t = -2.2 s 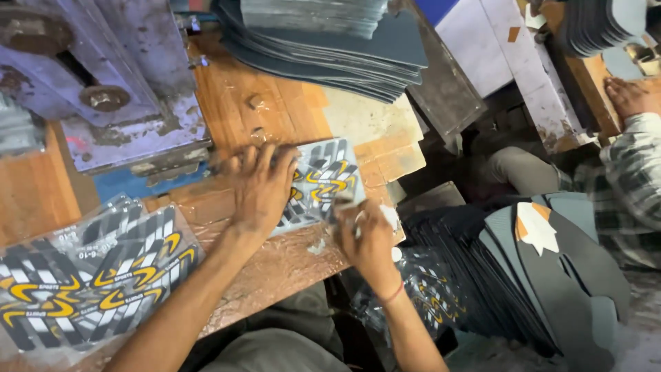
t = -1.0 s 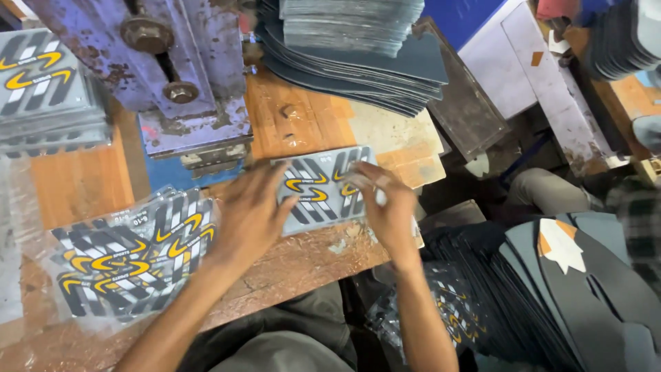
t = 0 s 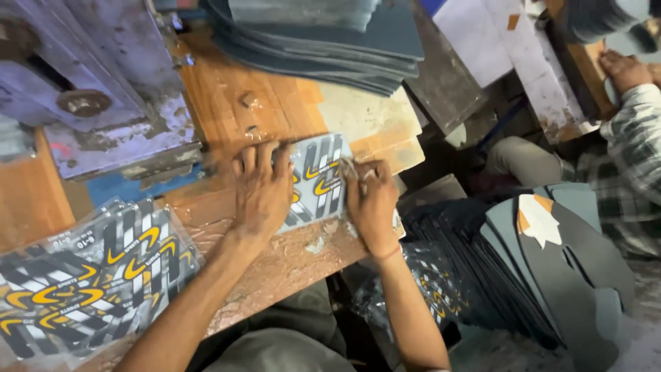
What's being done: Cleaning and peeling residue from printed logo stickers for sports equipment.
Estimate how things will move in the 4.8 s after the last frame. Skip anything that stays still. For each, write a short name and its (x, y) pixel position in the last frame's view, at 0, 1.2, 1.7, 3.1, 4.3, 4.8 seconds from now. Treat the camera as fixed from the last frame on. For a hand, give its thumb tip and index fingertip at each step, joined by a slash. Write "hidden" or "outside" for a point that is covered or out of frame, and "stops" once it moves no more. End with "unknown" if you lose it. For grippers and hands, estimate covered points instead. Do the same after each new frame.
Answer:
small crumpled cleaning rag: (353, 172) (308, 185) (358, 187) (314, 152) (395, 206) (314, 171)
clear sheet of yellow and black logo stickers: hidden hidden hidden (297, 190) (212, 250) (96, 291)
left hand: (292, 172)/(288, 148) (290, 173)/(278, 143) (291, 169)/(288, 148) (291, 175)/(281, 147) (194, 226)/(193, 213) (286, 169)/(274, 138)
right hand: (353, 176)/(353, 169) (312, 194)/(304, 181) (360, 184)/(360, 180) (313, 161)/(319, 158) (400, 208)/(403, 191) (316, 164)/(319, 148)

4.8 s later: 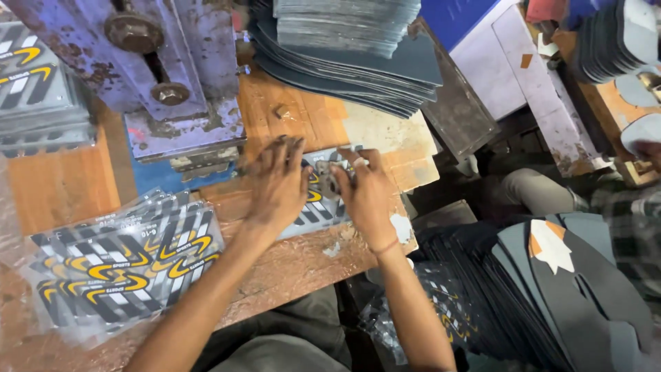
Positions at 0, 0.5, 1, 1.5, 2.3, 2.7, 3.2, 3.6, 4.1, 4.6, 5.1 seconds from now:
small crumpled cleaning rag: (335, 174) (335, 157) (367, 203) (414, 186) (331, 178) (377, 177) (380, 149) (394, 204) (329, 188) (350, 142) (375, 153)
clear sheet of yellow and black logo stickers: (320, 193) (320, 193) (320, 193) (328, 187) (125, 261) (125, 261) (125, 261) (125, 261) hidden hidden hidden
clear sheet of yellow and black logo stickers: hidden hidden hidden hidden (323, 188) (323, 188) (323, 188) (303, 212) (121, 260) stops
left hand: (307, 171)/(299, 141) (304, 175)/(306, 151) (315, 176)/(309, 155) (317, 170)/(313, 159) (311, 168)/(308, 144) (311, 172)/(308, 152) (311, 170)/(310, 153) (271, 199)/(275, 187) (303, 191)/(287, 152) (313, 184)/(301, 153) (311, 181)/(308, 158)
right hand: (337, 167)/(340, 153) (342, 171)/(339, 168) (372, 213)/(372, 205) (417, 189)/(420, 194) (335, 186)/(335, 178) (376, 179)/(375, 176) (380, 153)/(384, 152) (387, 224)/(397, 208) (338, 198)/(337, 187) (352, 148)/(352, 143) (369, 162)/(377, 166)

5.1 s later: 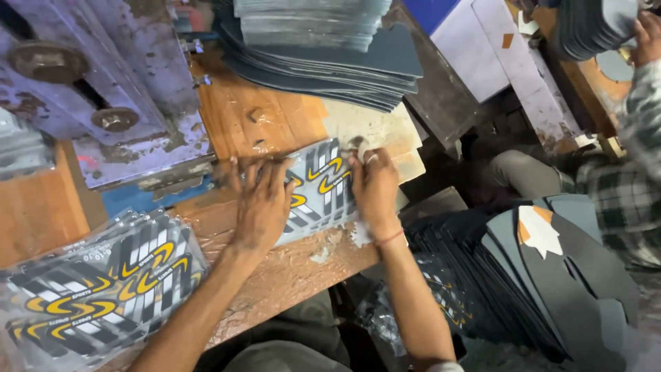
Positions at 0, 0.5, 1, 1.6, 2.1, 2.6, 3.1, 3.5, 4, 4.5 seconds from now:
small crumpled cleaning rag: (358, 151) (413, 209) (310, 177) (353, 191) (403, 169) (346, 198) (311, 132) (355, 189) (405, 177) (352, 196)
clear sheet of yellow and black logo stickers: (308, 192) (193, 261) (109, 281) (109, 281) (109, 281) hidden hidden hidden hidden hidden
clear sheet of yellow and black logo stickers: hidden (307, 191) (307, 191) (307, 191) (304, 187) (108, 289) (108, 289) (108, 289) (108, 289) hidden
clear sheet of yellow and black logo stickers: hidden hidden hidden hidden hidden (304, 194) (304, 194) (304, 194) (309, 192) (106, 289)
left hand: (295, 185)/(289, 161) (198, 229)/(201, 215) (288, 180)/(275, 150) (290, 180)/(283, 156) (287, 171)/(283, 160) (252, 219)/(238, 179) (292, 185)/(283, 157) (292, 184)/(289, 158) (292, 178)/(294, 168) (260, 214)/(247, 172)
right hand: (353, 160)/(361, 164) (410, 215)/(414, 223) (304, 182)/(313, 184) (351, 200)/(356, 200) (396, 171)/(398, 177) (341, 209)/(343, 200) (312, 144)/(321, 143) (345, 195)/(353, 192) (400, 181)/(405, 183) (346, 206)/(353, 205)

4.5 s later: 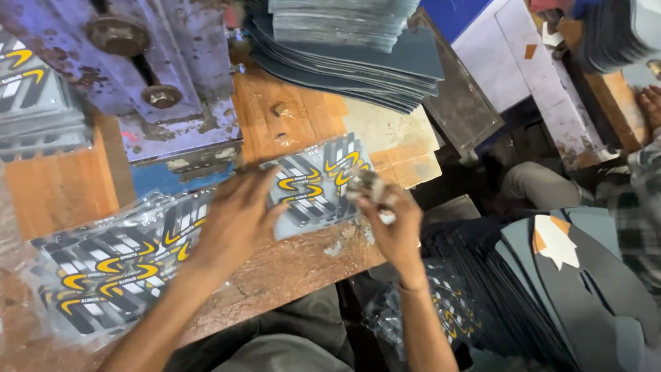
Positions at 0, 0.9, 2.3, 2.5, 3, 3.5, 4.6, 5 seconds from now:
small crumpled cleaning rag: (369, 191) (374, 187) (332, 142) (357, 135) (380, 150) (408, 212) (350, 143) (365, 191)
clear sheet of yellow and black logo stickers: hidden hidden (320, 191) (320, 191) (320, 191) (185, 250) (128, 265) (128, 265)
left hand: (277, 204)/(268, 162) (311, 172)/(305, 151) (307, 172)/(301, 149) (306, 171)/(302, 148) (306, 173)/(305, 155) (172, 218)/(177, 206) (308, 180)/(298, 157) (301, 177)/(304, 152)
right hand: (362, 201)/(369, 200) (366, 194)/(378, 198) (329, 154)/(334, 150) (353, 144)/(360, 142) (372, 159)/(382, 163) (405, 219)/(405, 212) (354, 150)/(348, 137) (364, 191)/(360, 182)

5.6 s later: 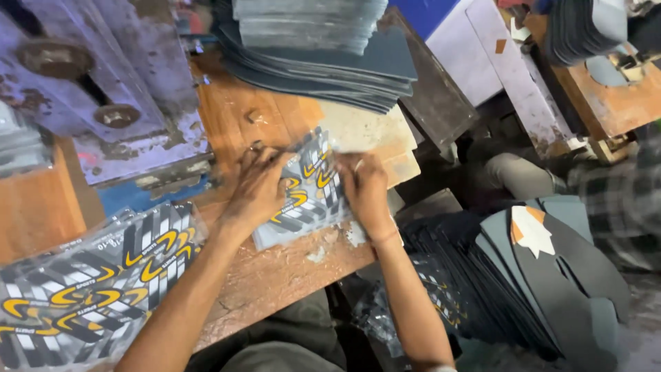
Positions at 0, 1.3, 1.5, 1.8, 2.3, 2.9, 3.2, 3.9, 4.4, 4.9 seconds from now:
small crumpled cleaning rag: (339, 160) (378, 203) (383, 205) (398, 208) (326, 188) (339, 151) (349, 198) (400, 206) (374, 215) (386, 231)
clear sheet of yellow and black logo stickers: (302, 186) (315, 236) (311, 266) (222, 288) (104, 285) (104, 285) (104, 285) hidden hidden hidden
clear sheet of yellow and black logo stickers: hidden (297, 190) (297, 190) (297, 190) (297, 190) (297, 190) (297, 190) (143, 267) (109, 284) (109, 284)
left hand: (283, 183)/(292, 154) (296, 224)/(302, 220) (298, 237)/(303, 227) (194, 266)/(193, 262) (292, 198)/(279, 159) (287, 184)/(284, 158) (284, 190)/(285, 164) (132, 234)/(139, 220) (155, 228)/(178, 194) unknown
right hand: (341, 164)/(337, 156) (382, 208)/(384, 196) (388, 211)/(390, 199) (400, 220)/(402, 206) (328, 192)/(323, 178) (340, 155)/(337, 142) (345, 199)/(341, 190) (403, 216)/(404, 205) (377, 226)/(379, 214) (392, 242)/(395, 229)

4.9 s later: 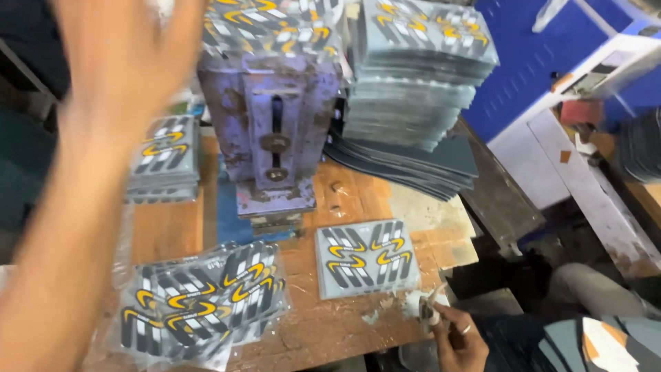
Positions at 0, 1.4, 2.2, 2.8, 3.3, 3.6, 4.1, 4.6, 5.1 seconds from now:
small crumpled cleaning rag: (429, 307) (398, 238) (396, 262) (385, 214) (406, 227) (442, 261) (351, 248) (406, 240) (418, 237)
clear sheet of yellow and black logo stickers: hidden hidden (353, 253) (353, 253) (353, 253) (317, 281) (182, 302) stops
right hand: (434, 319)/(437, 306) (395, 242)/(393, 235) (397, 266)/(396, 251) (384, 215)/(382, 209) (407, 228)/(408, 225) (442, 260)/(445, 252) (358, 253)/(353, 242) (402, 239)/(401, 238) (420, 233)/(422, 227)

